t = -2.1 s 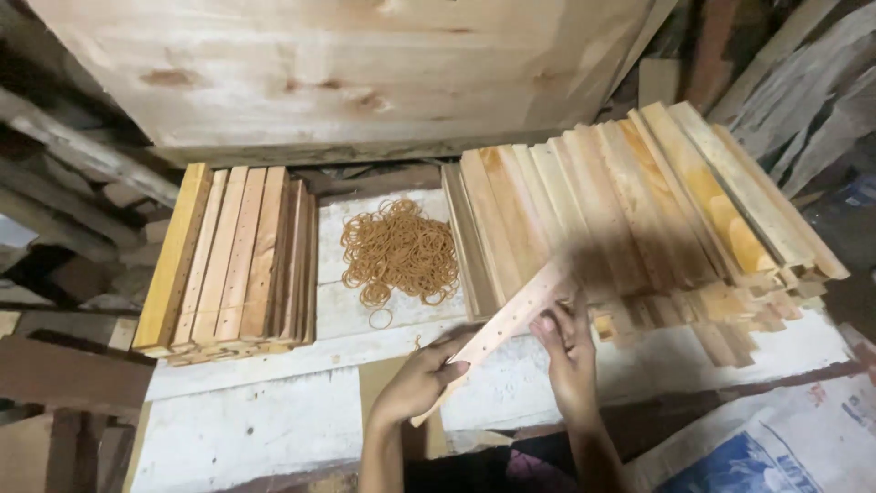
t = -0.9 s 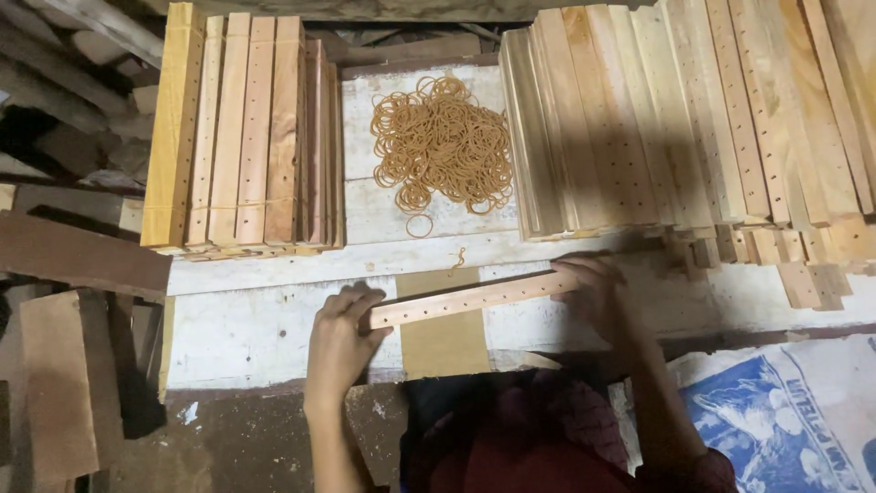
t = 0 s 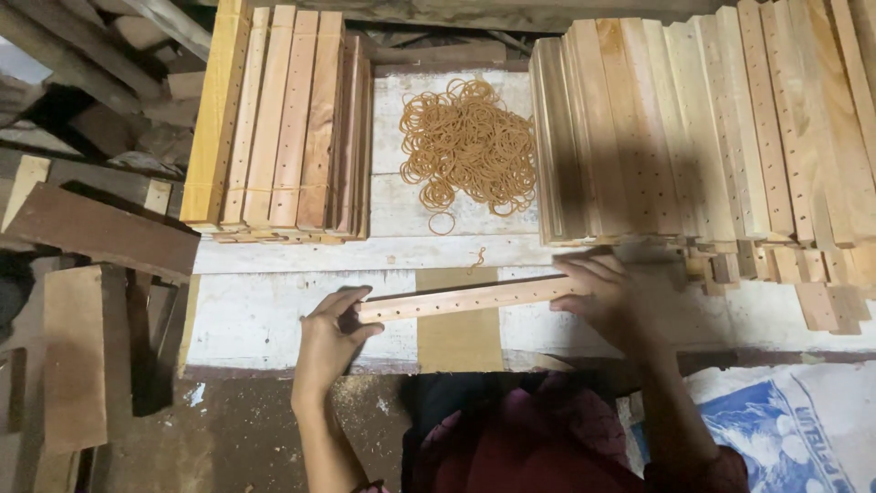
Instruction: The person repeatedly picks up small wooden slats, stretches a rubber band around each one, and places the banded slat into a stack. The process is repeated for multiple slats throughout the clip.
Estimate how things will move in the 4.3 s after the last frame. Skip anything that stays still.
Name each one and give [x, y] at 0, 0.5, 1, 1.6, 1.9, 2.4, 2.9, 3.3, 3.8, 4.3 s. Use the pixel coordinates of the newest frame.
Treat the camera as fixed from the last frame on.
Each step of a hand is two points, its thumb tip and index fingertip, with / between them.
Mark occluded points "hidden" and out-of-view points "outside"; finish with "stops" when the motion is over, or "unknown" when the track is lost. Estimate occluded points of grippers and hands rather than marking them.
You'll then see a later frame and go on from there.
pinkish drilled wooden slat bundle: [468, 299] [469, 308] [469, 308] [487, 299] [489, 302] [490, 291] [484, 308] [489, 314] [482, 318] [499, 303]
tan rubber band: [479, 257] [469, 265] [514, 270] [593, 283] [591, 290] [538, 292] [553, 293] [563, 306] [561, 317] hidden
left hand: [386, 332]/[371, 293] [465, 284]/[458, 260] [523, 280]/[510, 248] [553, 313]/[544, 265] [548, 310]/[538, 283] [552, 287]/[534, 257] [556, 317]/[544, 286] [556, 325]/[546, 295] [552, 337]/[546, 307] [564, 351]/[531, 276]
right hand: [554, 304]/[552, 284] [479, 255]/[476, 266] [520, 269]/[514, 260] [603, 288]/[612, 288] [583, 308]/[600, 266] [600, 341]/[567, 378] [590, 285]/[582, 266] [578, 335]/[574, 288] [558, 347]/[541, 307] [550, 342]/[534, 315]

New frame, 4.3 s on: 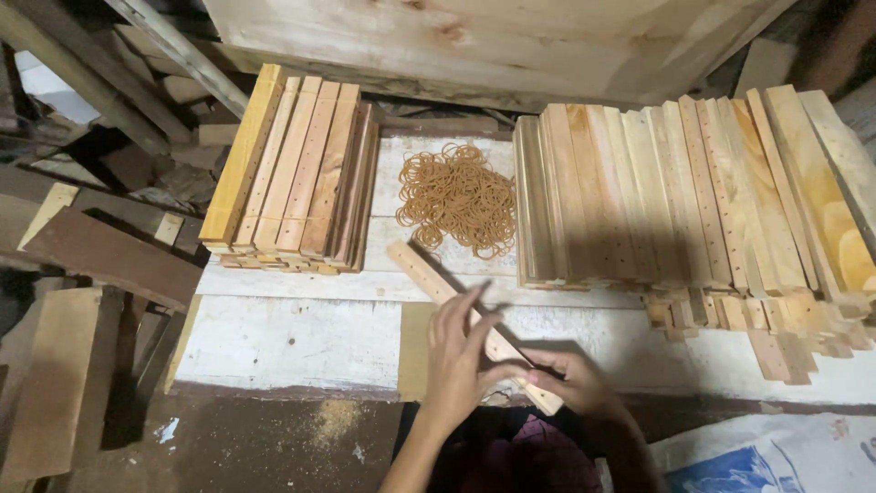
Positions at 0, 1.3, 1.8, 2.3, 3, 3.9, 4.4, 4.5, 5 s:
pinkish drilled wooden slat bundle: [475, 326] [455, 323] [444, 326] [443, 324] [444, 327] [457, 316] [453, 333] [455, 335] [450, 341]
tan rubber band: [433, 261] [433, 261] hidden hidden [520, 300] [516, 350] [524, 333] [526, 336] [528, 346]
left hand: [533, 376]/[505, 306] [497, 345]/[497, 313] [507, 341]/[499, 317] [491, 333]/[489, 328] [504, 338]/[499, 314] [513, 323]/[501, 300] [513, 348]/[502, 321] [512, 351]/[503, 325] [511, 360]/[508, 334]
right hand: [525, 376]/[512, 352] [560, 328]/[558, 310] [419, 265]/[419, 263] [416, 266]/[422, 267] [524, 288]/[525, 283] [523, 408]/[497, 433] [561, 338]/[550, 309] [543, 330]/[543, 312] [525, 363]/[520, 332]

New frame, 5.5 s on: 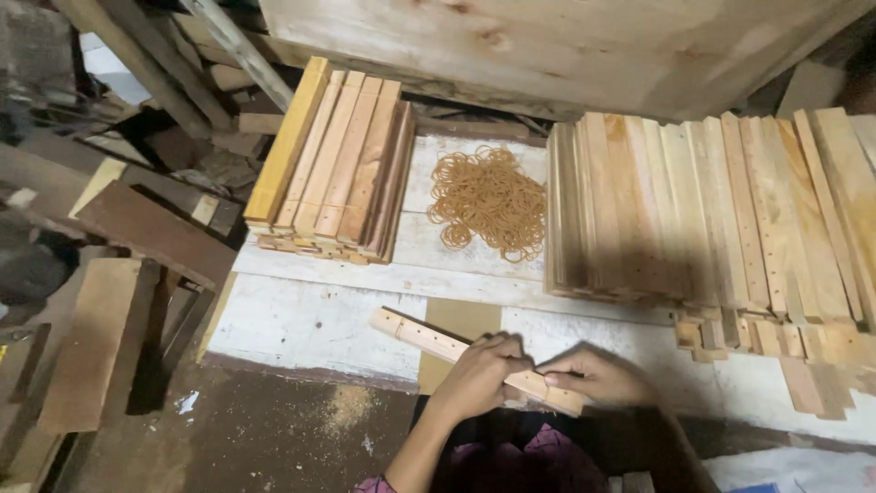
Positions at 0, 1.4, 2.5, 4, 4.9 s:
pinkish drilled wooden slat bundle: [475, 360] [308, 134] [310, 142] stops
pale wooden slat bundle: [779, 214] [779, 214] [779, 214] [565, 365] [490, 339]
left hand: [521, 401]/[532, 365] [291, 171]/[298, 154] [554, 231]/[561, 219] [490, 370]/[496, 357] [410, 325]/[392, 305]
right hand: [541, 382]/[565, 393] [295, 183]/[324, 146] [532, 256]/[527, 242] [658, 352]/[680, 334] [579, 366]/[588, 327]

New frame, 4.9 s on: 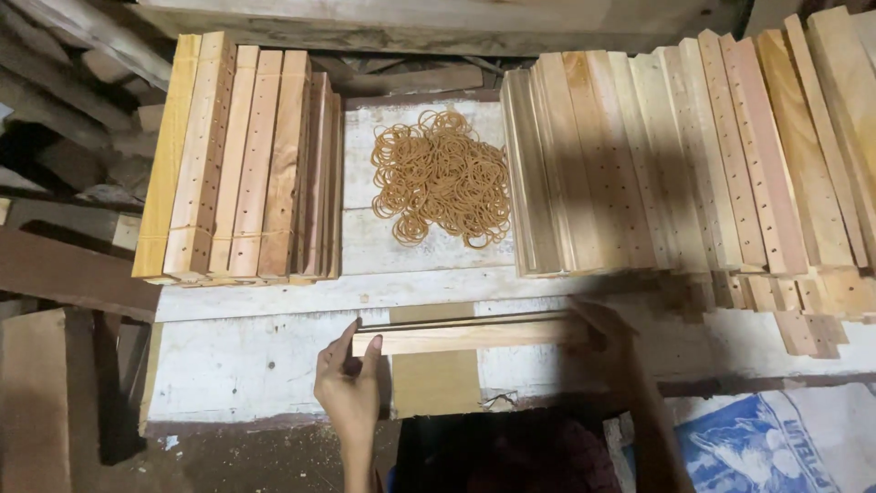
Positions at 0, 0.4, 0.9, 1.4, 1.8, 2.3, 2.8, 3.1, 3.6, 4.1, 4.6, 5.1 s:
tan rubber band: hidden hidden hidden hidden hidden [425, 228] [562, 343] [616, 331] [560, 327] [537, 305] [557, 335] [550, 341]
left hand: [377, 343]/[353, 324] [374, 344]/[351, 325] [373, 357]/[359, 325] [366, 361]/[354, 331] [355, 363]/[323, 332] [356, 337]/[344, 315] [554, 353]/[549, 348] [555, 345]/[548, 299] [554, 348]/[541, 315] [555, 340]/[546, 304] [556, 363]/[548, 331] [550, 363]/[545, 327]
right hand: [567, 346]/[572, 304] [568, 341]/[574, 309] [577, 340]/[581, 313] [567, 338]/[567, 311] [450, 268]/[443, 261] [417, 227]/[417, 219] [571, 323]/[563, 316] [611, 342]/[615, 323] [545, 355]/[546, 318] [613, 333]/[590, 315] [570, 340]/[570, 313] [551, 363]/[537, 326]

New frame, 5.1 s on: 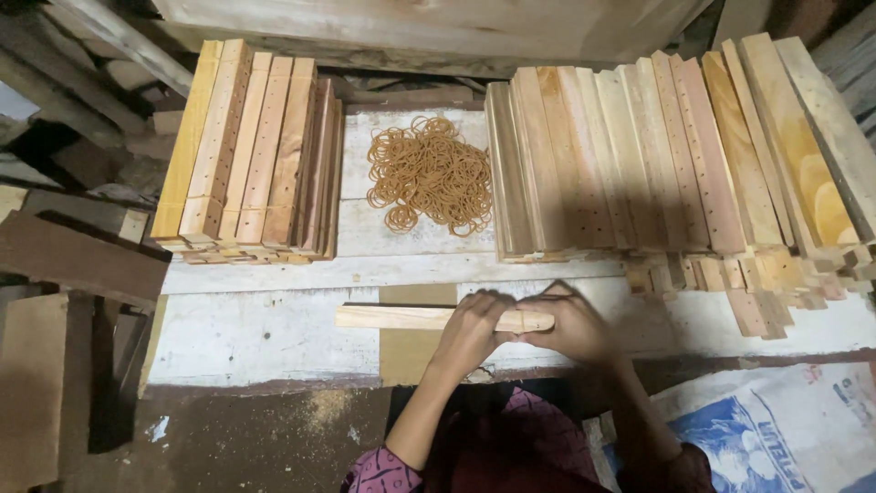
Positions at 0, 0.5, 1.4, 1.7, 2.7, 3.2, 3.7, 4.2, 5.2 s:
pale wooden slat bundle: [443, 319] [445, 318] [412, 316] [410, 315] [408, 315] [413, 317] [407, 314] [416, 330] [411, 341]
tan rubber band: [520, 320] [454, 324] [335, 331] [335, 330] [330, 331] [328, 333] [322, 336] [333, 339] [322, 284]
tan rubber band: hidden hidden hidden hidden [530, 308] [494, 306] [488, 295] [502, 324] [484, 392]
left hand: [519, 341]/[515, 307] [442, 349]/[407, 332] [438, 328]/[452, 299] [436, 330]/[450, 298] [497, 328]/[485, 285] [495, 323]/[488, 282] [490, 313]/[482, 282] [495, 346]/[478, 318] [474, 405]/[486, 380]
right hand: [520, 341]/[508, 307] [432, 311]/[426, 302] [511, 299]/[511, 295] [478, 250]/[478, 251] [533, 311]/[542, 308] [478, 327]/[484, 301] [549, 310]/[526, 295] [512, 333]/[508, 304] [486, 389]/[465, 370]

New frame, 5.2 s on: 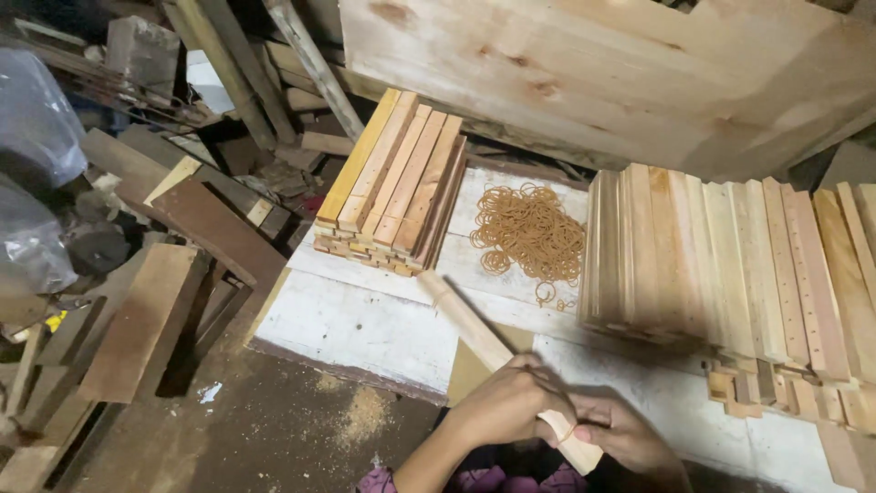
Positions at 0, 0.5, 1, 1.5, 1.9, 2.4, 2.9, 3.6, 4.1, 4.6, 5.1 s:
pale wooden slat bundle: [504, 368] [446, 177] [402, 160] [400, 166] stops
pinkish drilled wooden slat bundle: [788, 268] [788, 268] [788, 268] [788, 268] [788, 268] [788, 268] [788, 268] [794, 274] [765, 296] [607, 359] [543, 362]
left hand: [554, 445]/[573, 423] [419, 230]/[445, 217] [383, 195]/[395, 193] [377, 191]/[387, 193] [493, 259]/[504, 247] [788, 354]/[818, 354] [779, 342]/[795, 332] [778, 340]/[788, 326] [736, 366]/[731, 334] [503, 340]/[491, 318] [456, 344]/[442, 331]
right hand: [569, 433]/[546, 412] [439, 228]/[455, 207] [386, 207]/[408, 188] [377, 212]/[391, 200] [491, 266]/[491, 251] [820, 381]/[843, 376] [794, 358]/[816, 366] [787, 346]/[818, 353] [743, 390]/[770, 371] [701, 388]/[760, 387] [624, 395]/[644, 378]

